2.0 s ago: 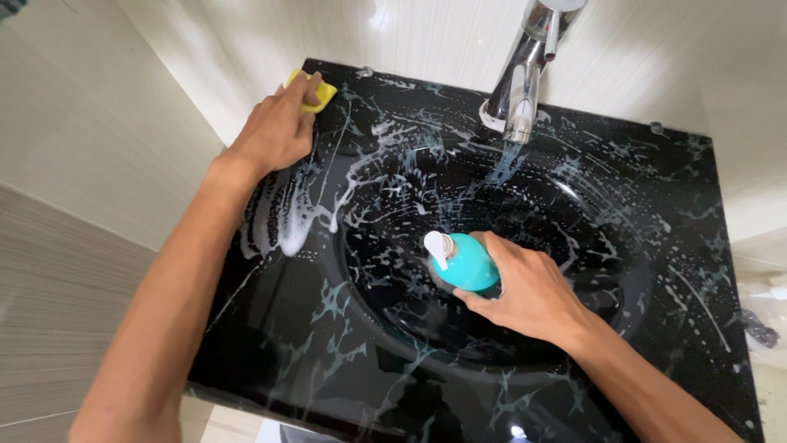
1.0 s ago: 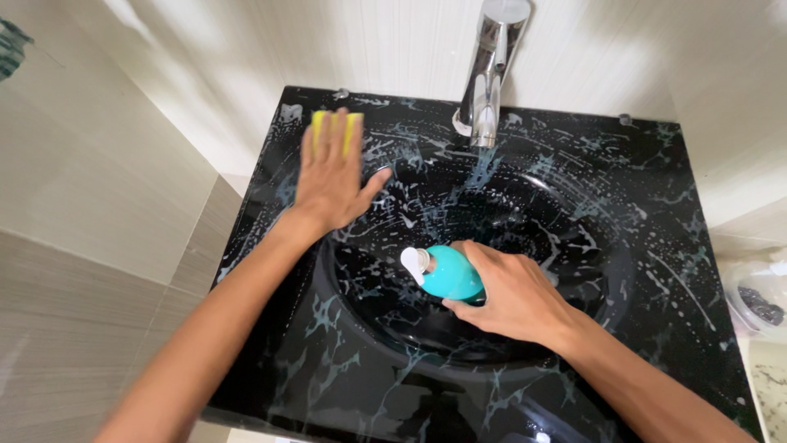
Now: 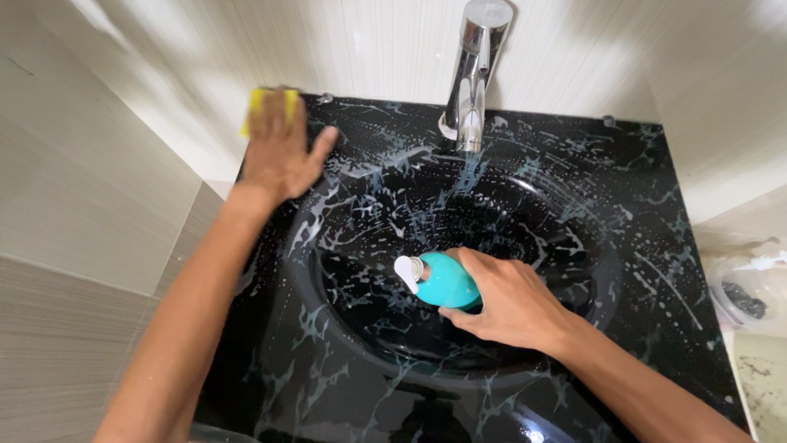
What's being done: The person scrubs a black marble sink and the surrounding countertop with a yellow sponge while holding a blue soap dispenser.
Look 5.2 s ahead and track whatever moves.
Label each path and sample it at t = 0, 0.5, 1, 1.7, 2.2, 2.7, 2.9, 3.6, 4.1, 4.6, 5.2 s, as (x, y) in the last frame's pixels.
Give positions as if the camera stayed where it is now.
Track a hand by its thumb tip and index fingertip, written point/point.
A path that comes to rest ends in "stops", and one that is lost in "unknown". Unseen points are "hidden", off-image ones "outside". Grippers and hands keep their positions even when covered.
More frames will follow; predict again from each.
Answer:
yellow sponge: (272, 112) (412, 120) (356, 158) (424, 155) (334, 195) (488, 202) (408, 194) (451, 164) (500, 172) (495, 175) (504, 265)
turquoise soap dispenser with white pump: (443, 279) (445, 277) (449, 281) (452, 281) (454, 283) (455, 279) (456, 279) (457, 276) (486, 229) (415, 185) (389, 168)
left hand: (338, 129)/(298, 88) (411, 150)/(438, 111) (372, 212)/(384, 151) (442, 204)/(454, 148) (378, 241)/(360, 171) (475, 257)/(510, 210) (407, 262)/(426, 205) (435, 221)/(463, 169) (432, 232)/(480, 183) (434, 216)/(415, 165) (412, 192)/(387, 154)
right hand: (446, 314)/(441, 256) (450, 312)/(452, 257) (455, 315)/(454, 257) (455, 315)/(461, 263) (457, 317)/(460, 258) (458, 314)/(469, 261) (458, 315)/(467, 262) (455, 311)/(469, 254) (472, 260)/(500, 208) (485, 217)/(484, 160) (490, 298)/(500, 277)

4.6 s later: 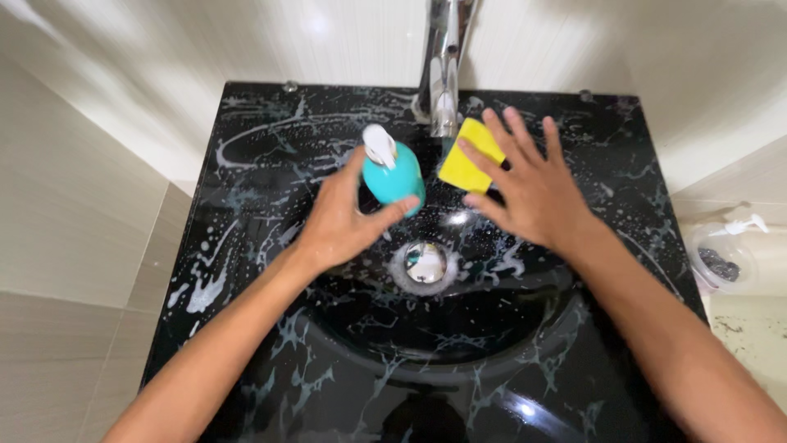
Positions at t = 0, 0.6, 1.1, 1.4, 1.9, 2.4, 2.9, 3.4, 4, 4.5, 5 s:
yellow sponge: (473, 156) (489, 248) (513, 155) (477, 120) (570, 116) (624, 126) (557, 111) (640, 124) (462, 146) (573, 158) (598, 165)
turquoise soap dispenser with white pump: (391, 172) (362, 156) (363, 150) (360, 150) (347, 141) (301, 112) (313, 119) stops
left hand: (414, 204)/(390, 151) (388, 181)/(358, 141) (391, 177)/(359, 135) (387, 173)/(355, 135) (375, 161)/(340, 122) (336, 122)/(290, 94) (346, 134)/(300, 98) (352, 135)/(307, 94) (353, 141)/(310, 96) (352, 138)/(308, 94) (351, 137)/(306, 92)
right hand: (466, 200)/(462, 140) (477, 282)/(485, 260) (483, 197)/(499, 133) (455, 143)/(456, 99) (555, 137)/(563, 100) (590, 143)/(625, 107) (542, 131)/(548, 92) (622, 128)/(653, 96) (436, 186)/(435, 134) (543, 189)/(559, 136) (556, 191)/(585, 141)

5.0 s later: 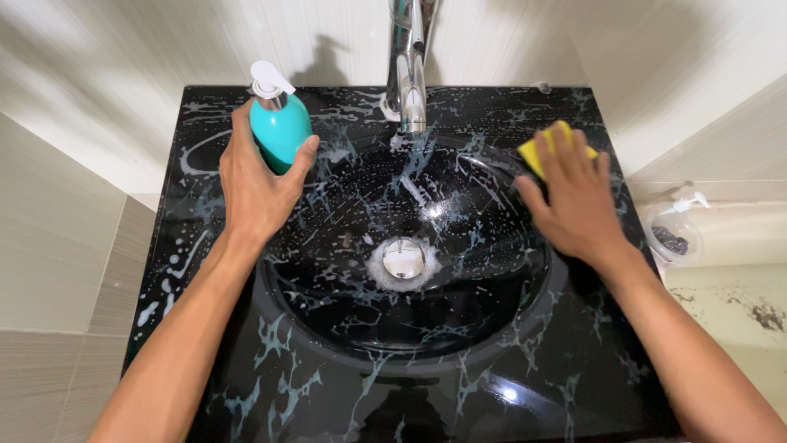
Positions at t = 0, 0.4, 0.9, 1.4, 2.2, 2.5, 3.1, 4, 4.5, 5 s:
yellow sponge: (556, 151) (380, 141) (350, 149) (550, 163) (438, 150) (470, 214) (491, 119) (570, 119) (427, 144) (545, 184)
turquoise soap dispenser with white pump: (280, 126) (274, 130) (245, 120) (253, 119) (261, 126) (263, 129) (262, 127) (257, 123) (256, 128) (262, 126)
left hand: (314, 141)/(265, 99) (310, 140)/(256, 96) (283, 128)/(222, 94) (290, 129)/(234, 95) (297, 138)/(239, 98) (298, 141)/(241, 100) (298, 140)/(241, 100) (294, 136)/(237, 95) (294, 139)/(236, 100) (298, 139)/(242, 99)
right hand: (520, 180)/(543, 130) (358, 192)/(361, 127) (339, 194)/(326, 139) (523, 195)/(538, 139) (422, 201)/(423, 144) (455, 263)/(449, 214) (460, 152)/(479, 99) (535, 130)/(562, 99) (409, 193)/(412, 136) (505, 232)/(533, 169)

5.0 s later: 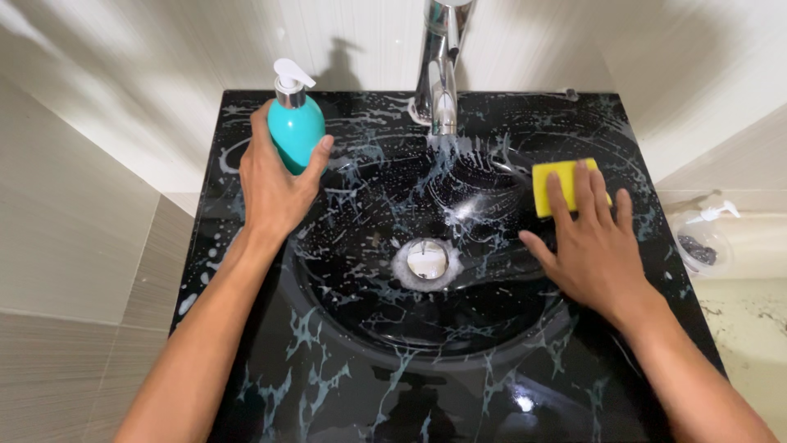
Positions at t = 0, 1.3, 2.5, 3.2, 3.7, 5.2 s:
yellow sponge: (569, 187) (552, 186) (442, 199) (412, 157) (319, 191) (352, 127)
turquoise soap dispenser with white pump: (296, 126) (298, 128) (296, 131) (277, 124) (248, 113) (433, 232)
left hand: (330, 138)/(279, 100) (330, 140)/(280, 101) (327, 141)/(276, 102) (310, 129)/(256, 97) (278, 116)/(225, 95) (376, 161)/(367, 119)
right hand: (527, 234)/(557, 173) (523, 238)/(533, 183) (393, 254)/(427, 203) (377, 209)/(401, 149) (312, 255)/(303, 196) (430, 269)/(438, 211)

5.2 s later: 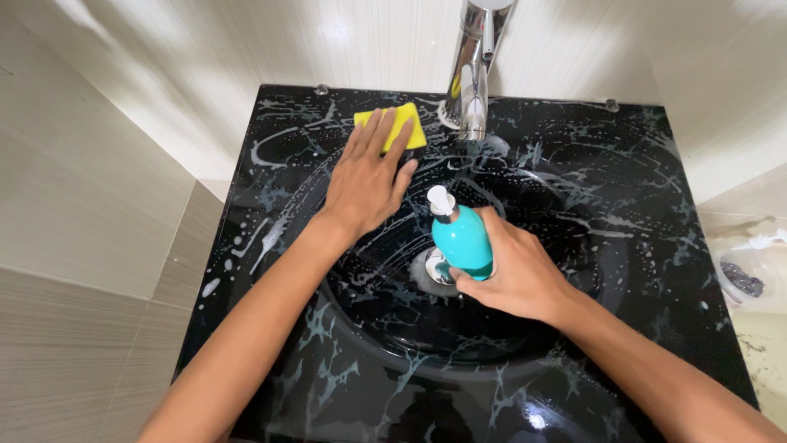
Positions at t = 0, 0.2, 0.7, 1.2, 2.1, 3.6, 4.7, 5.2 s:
yellow sponge: (390, 128) (412, 112) (303, 105) (351, 143) (312, 169) (274, 194) (252, 315) (376, 360)
turquoise soap dispenser with white pump: (461, 239) (451, 252) (448, 261) (445, 262) (436, 267) (437, 269) (446, 265) (549, 249)
left hand: (410, 163)/(405, 121) (436, 145)/(434, 101) (329, 118)/(326, 97) (388, 184)/(377, 130) (354, 210)/(341, 156) (321, 241)/(297, 180) (292, 377)/(278, 300) outside/(399, 354)
right hand: (455, 275)/(468, 218) (447, 289)/(459, 233) (445, 295)/(458, 243) (442, 297)/(453, 242) (434, 302)/(441, 247) (432, 305)/(437, 243) (441, 302)/(454, 246) (525, 284)/(554, 238)

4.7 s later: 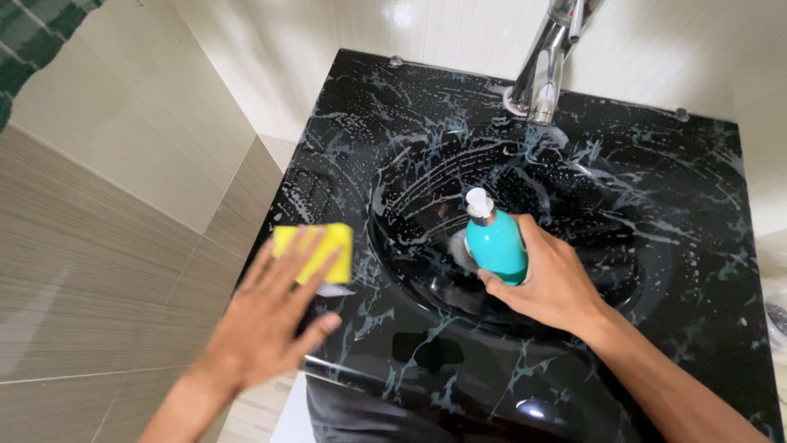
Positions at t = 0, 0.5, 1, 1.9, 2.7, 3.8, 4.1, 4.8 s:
yellow sponge: (312, 253) (421, 316) (623, 382) (448, 301) (557, 284) (452, 204) (463, 197) (437, 139)
turquoise soap dispenser with white pump: (496, 244) (607, 244) (676, 232) (678, 231) (668, 229) (662, 231) (656, 231) (487, 199)
left hand: (340, 316)/(337, 244) (442, 404)/(444, 314) outside/(656, 390) (495, 355)/(470, 297) (613, 335)/(566, 274) (448, 248)/(463, 208) (454, 231)/(479, 194) (410, 178)/(442, 132)
right hand: (485, 278)/(507, 226) (575, 274)/(614, 235) (631, 249)/(685, 233) (634, 250)/(686, 222) (625, 249)/(676, 226) (620, 251)/(670, 221) (616, 251)/(663, 224) (470, 229)/(501, 175)

